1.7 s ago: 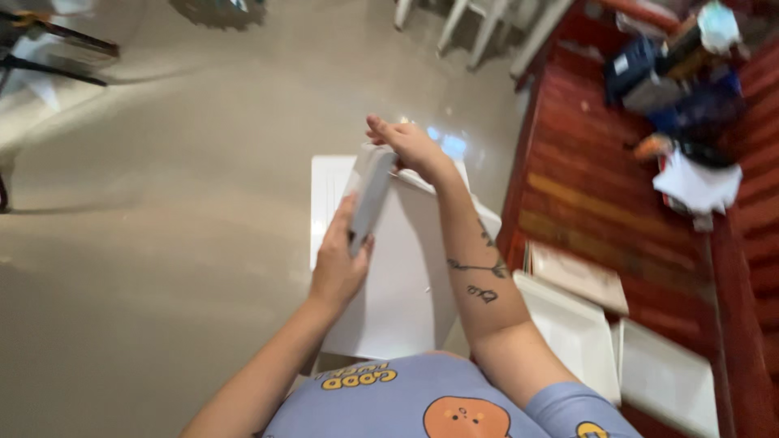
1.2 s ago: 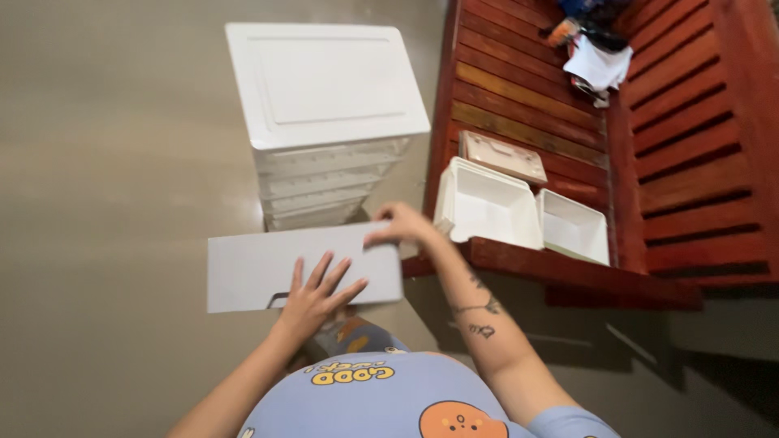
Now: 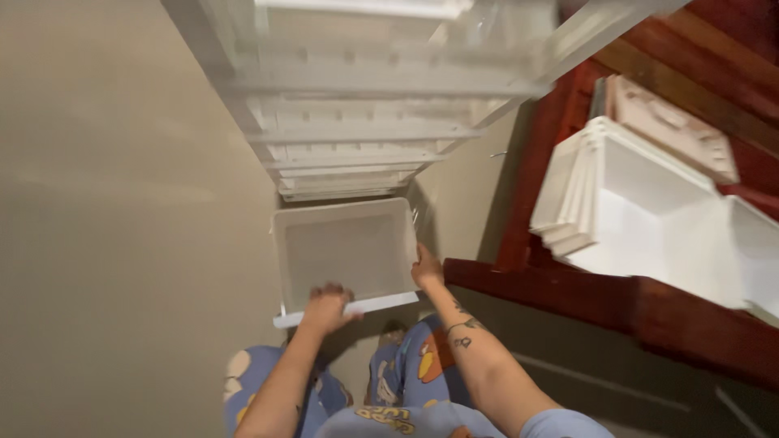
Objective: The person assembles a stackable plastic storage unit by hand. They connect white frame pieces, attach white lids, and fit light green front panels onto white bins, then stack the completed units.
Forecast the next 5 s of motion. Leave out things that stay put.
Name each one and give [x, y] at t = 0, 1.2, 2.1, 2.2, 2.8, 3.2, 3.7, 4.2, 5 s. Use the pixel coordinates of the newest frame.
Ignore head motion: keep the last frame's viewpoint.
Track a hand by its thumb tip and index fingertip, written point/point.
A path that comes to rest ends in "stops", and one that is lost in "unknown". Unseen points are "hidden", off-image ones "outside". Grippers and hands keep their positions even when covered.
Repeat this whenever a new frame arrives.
white drawer bin with grey-blue front: [347, 259] [350, 248] [342, 253] [339, 250] [341, 247] [347, 239] [345, 241] [343, 247] [347, 201]
left hand: [355, 314]/[347, 295] [295, 272]/[288, 250] [324, 281]/[326, 277] [322, 279]/[326, 275] [331, 277]/[316, 246] [288, 248]/[281, 227] [289, 245]/[279, 225] [307, 256]/[309, 267] [301, 205]/[324, 194]
right hand: [416, 262]/[419, 241] [408, 245]/[410, 234] [373, 195]/[377, 172] [373, 194]/[378, 173] [388, 209]/[395, 190] [400, 252]/[407, 233] [406, 237]/[410, 228] [418, 205]/[440, 195] [425, 189]/[449, 180]

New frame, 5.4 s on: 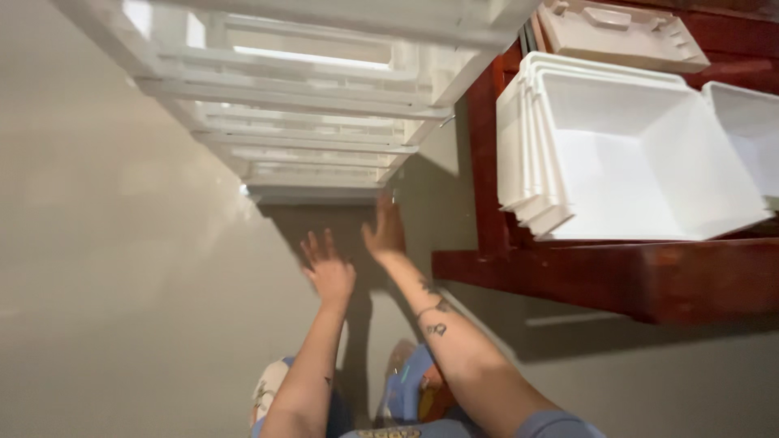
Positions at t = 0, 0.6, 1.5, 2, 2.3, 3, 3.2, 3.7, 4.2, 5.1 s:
white drawer bin with light green front: [747, 134] [747, 134] [752, 131] outside outside [369, 264] [374, 277] [366, 265] [378, 243] [375, 230]
left hand: [351, 259]/[325, 232] [445, 294]/[429, 228] outside outside [760, 119]/[705, 67] [246, 386]/[206, 326] [280, 355]/[241, 314] [293, 318]/[272, 273] [309, 283]/[305, 239] [316, 243]/[301, 219]
right hand: [364, 224]/[382, 189] [472, 277]/[457, 211] outside outside outside [524, 269]/[518, 211] [491, 274]/[484, 233] [455, 274]/[446, 243] [442, 260]/[440, 236] [435, 236]/[440, 222]

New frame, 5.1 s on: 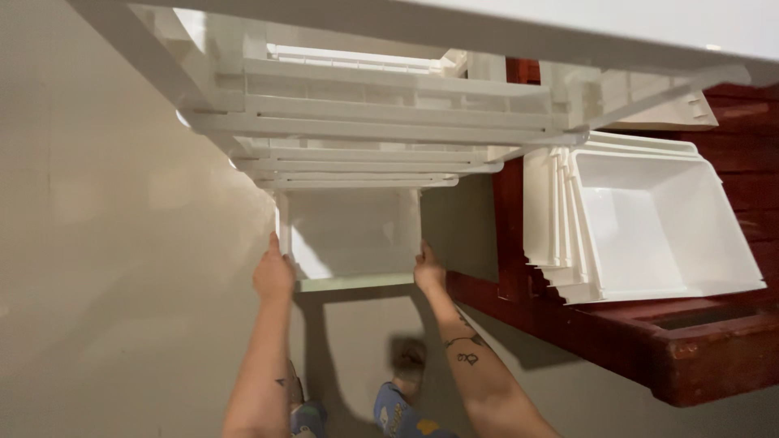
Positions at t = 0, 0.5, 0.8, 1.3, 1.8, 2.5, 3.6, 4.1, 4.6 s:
white drawer bin with light green front: [351, 238] [356, 224] [354, 240] [329, 259] [312, 275] [319, 262] [322, 266] [330, 273] [330, 276]
left hand: [287, 256]/[272, 228] [367, 194]/[357, 168] [355, 185]/[346, 171] [345, 222]/[323, 170] [209, 297]/[203, 257] [210, 277]/[200, 241] [332, 209]/[314, 175] [323, 236]/[302, 202] [238, 265]/[223, 238]
right hand: [417, 252]/[423, 237] [420, 246]/[425, 236] [423, 246]/[428, 240] [412, 262]/[419, 260] [402, 283]/[415, 251] [405, 277]/[416, 245] [403, 263]/[407, 242] [405, 242]/[415, 225] [407, 257]/[412, 239]

